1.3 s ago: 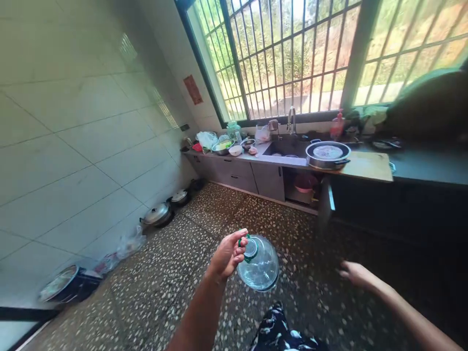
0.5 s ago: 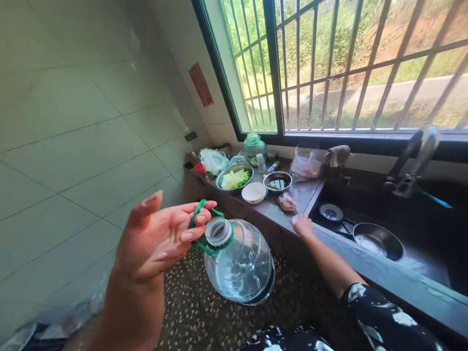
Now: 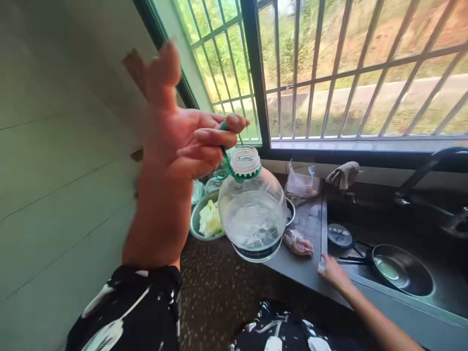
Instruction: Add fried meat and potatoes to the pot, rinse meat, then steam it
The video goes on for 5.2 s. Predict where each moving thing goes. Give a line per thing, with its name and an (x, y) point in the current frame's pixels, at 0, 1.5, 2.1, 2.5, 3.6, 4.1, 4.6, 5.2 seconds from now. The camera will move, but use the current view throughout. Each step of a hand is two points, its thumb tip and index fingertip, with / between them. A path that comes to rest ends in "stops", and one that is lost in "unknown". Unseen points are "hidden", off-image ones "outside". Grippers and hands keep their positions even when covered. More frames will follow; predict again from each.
large clear plastic water jug: (252, 210) (273, 163) (275, 168) stops
white jug cap: (322, 266) (289, 142) (272, 147) stops
small bottle with blue label: hidden (253, 175) (253, 181) (252, 178) hidden (248, 164) (251, 167) (253, 168)
left hand: (159, 81)/(233, 115) (268, 123)/(272, 132) (258, 195)/(254, 194) (256, 187)/(252, 184) (250, 169)/(251, 167) (249, 168)/(251, 168) (252, 168)/(253, 162) (253, 164)/(253, 161)
right hand: (321, 267)/(321, 256) (286, 146)/(292, 141) (271, 150)/(271, 146) (271, 151)/(273, 146) (271, 149)/(269, 146) (268, 148)/(272, 146) (270, 150)/(278, 148) (295, 193)/(296, 194)

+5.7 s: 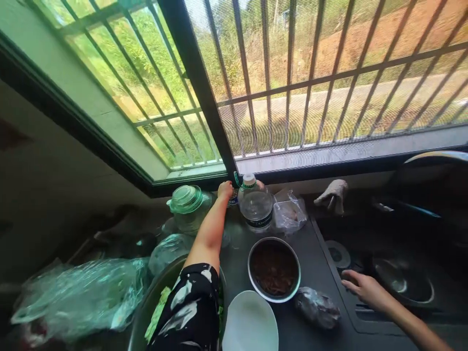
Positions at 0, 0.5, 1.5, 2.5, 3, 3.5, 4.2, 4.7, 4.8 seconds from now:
white bowl: (250, 325) (250, 325) (254, 333) (254, 325) (252, 333) (248, 328) stops
small plastic bag of meat: (317, 307) (317, 307) (314, 310) (306, 318) stops
steel bowl of brown food strips: (273, 269) (273, 269) (273, 269) (290, 268) (300, 267) (356, 269) (404, 274) (436, 285) (442, 288)
left hand: (232, 187)/(232, 184) (234, 185)/(231, 182) (236, 336)/outside outside outside (349, 294)/(344, 283) (413, 311)/(401, 296) (442, 324)/(430, 310) (447, 326)/(435, 312)
right hand: (344, 280)/(339, 277) (365, 315)/(361, 308) (316, 305)/(320, 306) unknown

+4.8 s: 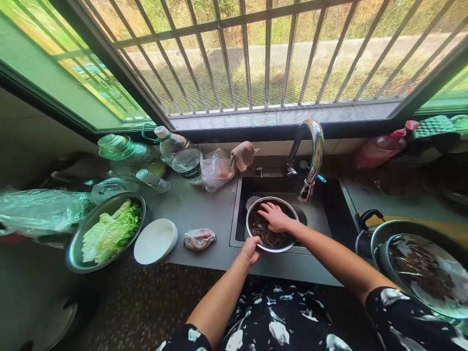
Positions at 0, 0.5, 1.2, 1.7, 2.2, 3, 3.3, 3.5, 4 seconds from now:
steel bowl of brown food strips: (272, 224) (268, 226) (275, 224) (279, 220) (278, 218) (279, 218) (278, 219) stops
left hand: (262, 244)/(262, 237) (253, 243)/(257, 233) (264, 241)/(264, 229) (274, 237)/(266, 222) unknown
right hand: (265, 225)/(257, 213) (264, 232)/(263, 232) (282, 213)/(277, 208) (298, 206)/(293, 205) (296, 207)/(294, 205) (293, 205)/(292, 207) (295, 205)/(294, 208) (300, 201)/(299, 205) unknown

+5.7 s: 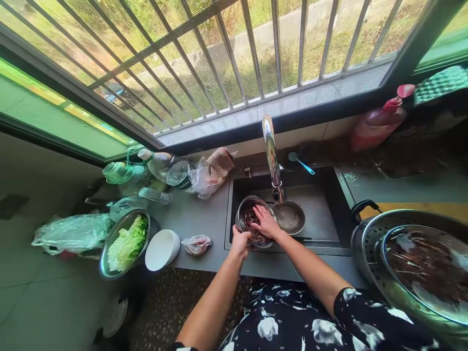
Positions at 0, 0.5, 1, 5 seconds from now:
steel bowl of brown food strips: (255, 222) (253, 220) (250, 216) (266, 220)
left hand: (252, 236)/(242, 222) (254, 232)/(236, 219) (252, 234)/(233, 215) (260, 238)/(258, 221)
right hand: (251, 224)/(253, 208) (250, 223)/(253, 207) (249, 219)/(252, 204) (291, 181)/(291, 182)

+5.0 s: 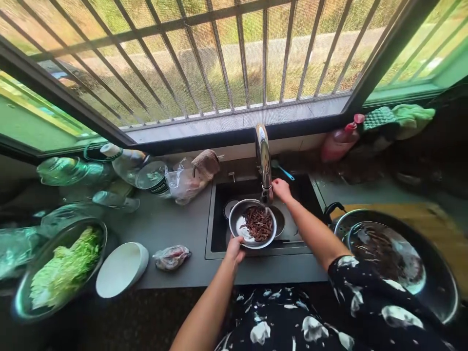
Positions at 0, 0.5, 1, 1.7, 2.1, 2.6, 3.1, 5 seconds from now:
steel bowl of brown food strips: (252, 224) (248, 225) (253, 222) (256, 223) (266, 222) (262, 219) hidden (262, 222)
left hand: (247, 243)/(244, 226) (243, 244)/(238, 230) (247, 240)/(241, 225) (252, 241)/(249, 228) (259, 241)/(257, 233) (257, 238)/(258, 228) unknown

